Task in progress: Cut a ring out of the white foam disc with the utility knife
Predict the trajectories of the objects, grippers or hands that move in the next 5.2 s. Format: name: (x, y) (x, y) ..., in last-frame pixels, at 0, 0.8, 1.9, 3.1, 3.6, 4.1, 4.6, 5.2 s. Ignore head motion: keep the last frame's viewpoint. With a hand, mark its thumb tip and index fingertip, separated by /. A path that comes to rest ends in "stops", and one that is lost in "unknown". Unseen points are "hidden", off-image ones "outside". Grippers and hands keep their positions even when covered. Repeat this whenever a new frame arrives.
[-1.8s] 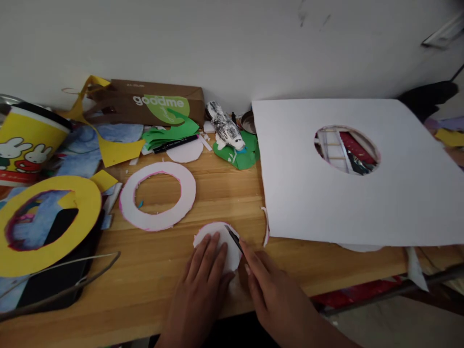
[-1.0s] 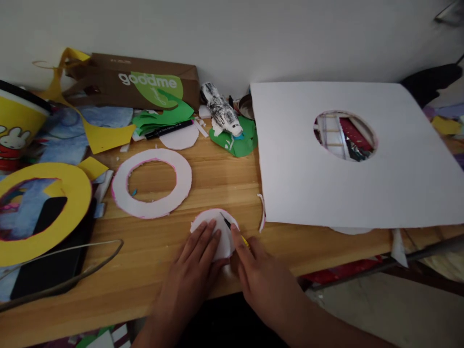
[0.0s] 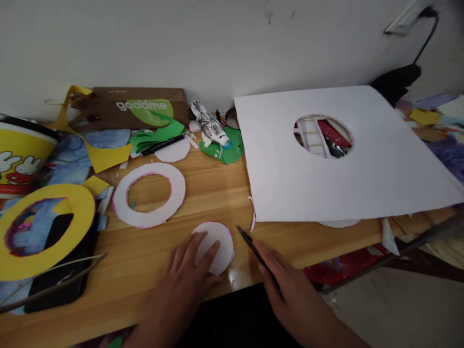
white foam disc: (212, 247) (218, 230) (218, 229) (197, 255) (204, 260) (168, 242) (179, 243) (184, 250)
yellow and black utility knife: (261, 259) (235, 224) (251, 241) (229, 238) (229, 238) (232, 237) (214, 273) (215, 277)
left hand: (212, 272)/(216, 245) (227, 246)/(218, 225) (228, 244)/(220, 224) (173, 242)/(176, 231) (201, 240)/(202, 231) (170, 261)/(186, 238) (173, 263)/(172, 241) (177, 267)/(175, 243)
right hand: (263, 266)/(250, 240) (249, 250)/(234, 223) (254, 261)/(240, 229) (209, 244)/(203, 218) (204, 233)/(197, 231) (243, 246)/(237, 231) (237, 290)/(217, 262) (237, 289)/(216, 261)

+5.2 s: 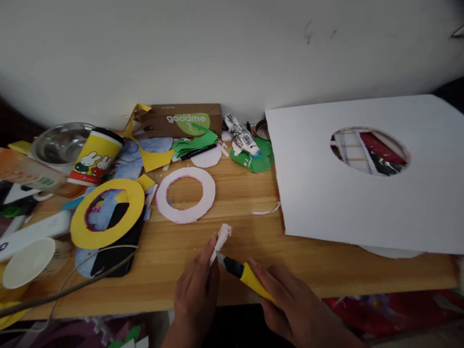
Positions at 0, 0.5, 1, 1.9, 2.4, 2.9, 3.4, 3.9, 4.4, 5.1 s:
white foam disc: (219, 246) (224, 247) (225, 245) (215, 248) (218, 240) (220, 240) (214, 242) (205, 249) (208, 246) (218, 247)
yellow and black utility knife: (248, 276) (252, 274) (252, 269) (247, 259) (243, 254) (242, 253) (239, 253) (237, 249) (253, 251) (258, 264)
small pointed white foam offcut: hidden hidden hidden (225, 233) (226, 233) (227, 231) (230, 222) stops
left hand: (210, 261)/(214, 237) (214, 261)/(216, 238) (215, 263)/(218, 240) (216, 247)/(215, 236) (217, 247)/(219, 238) (222, 246)/(222, 240) (214, 242)/(212, 236) (204, 242)/(197, 235) (202, 250)/(193, 241) (217, 274)/(231, 260)
right hand: (268, 295)/(249, 262) (271, 294)/(252, 258) (274, 292)/(254, 255) (269, 289)/(248, 250) (261, 287)/(244, 252) (257, 290)/(248, 246) (255, 290)/(243, 247) (252, 281)/(238, 246) (265, 277)/(253, 242) (270, 281)/(257, 259)

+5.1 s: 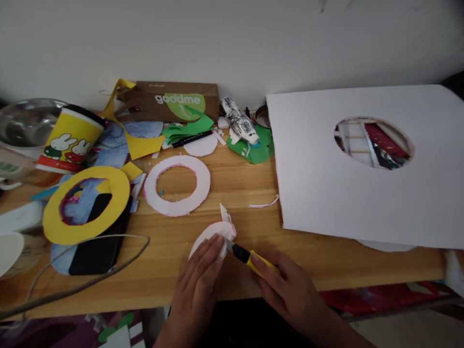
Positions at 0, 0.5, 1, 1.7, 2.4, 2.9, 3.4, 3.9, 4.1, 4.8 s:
white foam disc: (211, 244) (224, 255) (225, 250) (220, 258) (214, 256) (217, 253) (222, 253) (219, 253) (187, 241) (237, 253)
yellow and black utility knife: (254, 261) (267, 261) (264, 257) (258, 243) (252, 277) (255, 270) (247, 262) (270, 280) (281, 244) (270, 236)
yellow ring: (87, 204) (87, 204) (87, 204) (87, 204) (87, 204) (87, 204) (87, 204) (87, 204) (87, 204) (70, 208)
curved white foam offcut: hidden hidden hidden hidden hidden hidden hidden (252, 253) (284, 232) (270, 215)
left hand: (209, 271)/(225, 258) (218, 269)/(226, 263) (226, 252)/(227, 239) (221, 254)/(220, 255) (211, 266)/(218, 252) (211, 264)/(218, 251) (217, 269)/(225, 255) (210, 276)/(221, 270) (184, 243)/(182, 241) (126, 217)/(95, 215)
right hand: (265, 277)/(253, 257) (280, 276)/(263, 249) (282, 283)/(265, 248) (243, 251)/(243, 237) (268, 292)/(256, 273) (267, 285)/(255, 258) (264, 282)/(250, 250) (266, 276)/(251, 252) (268, 251)/(266, 236) (253, 246)/(255, 233)

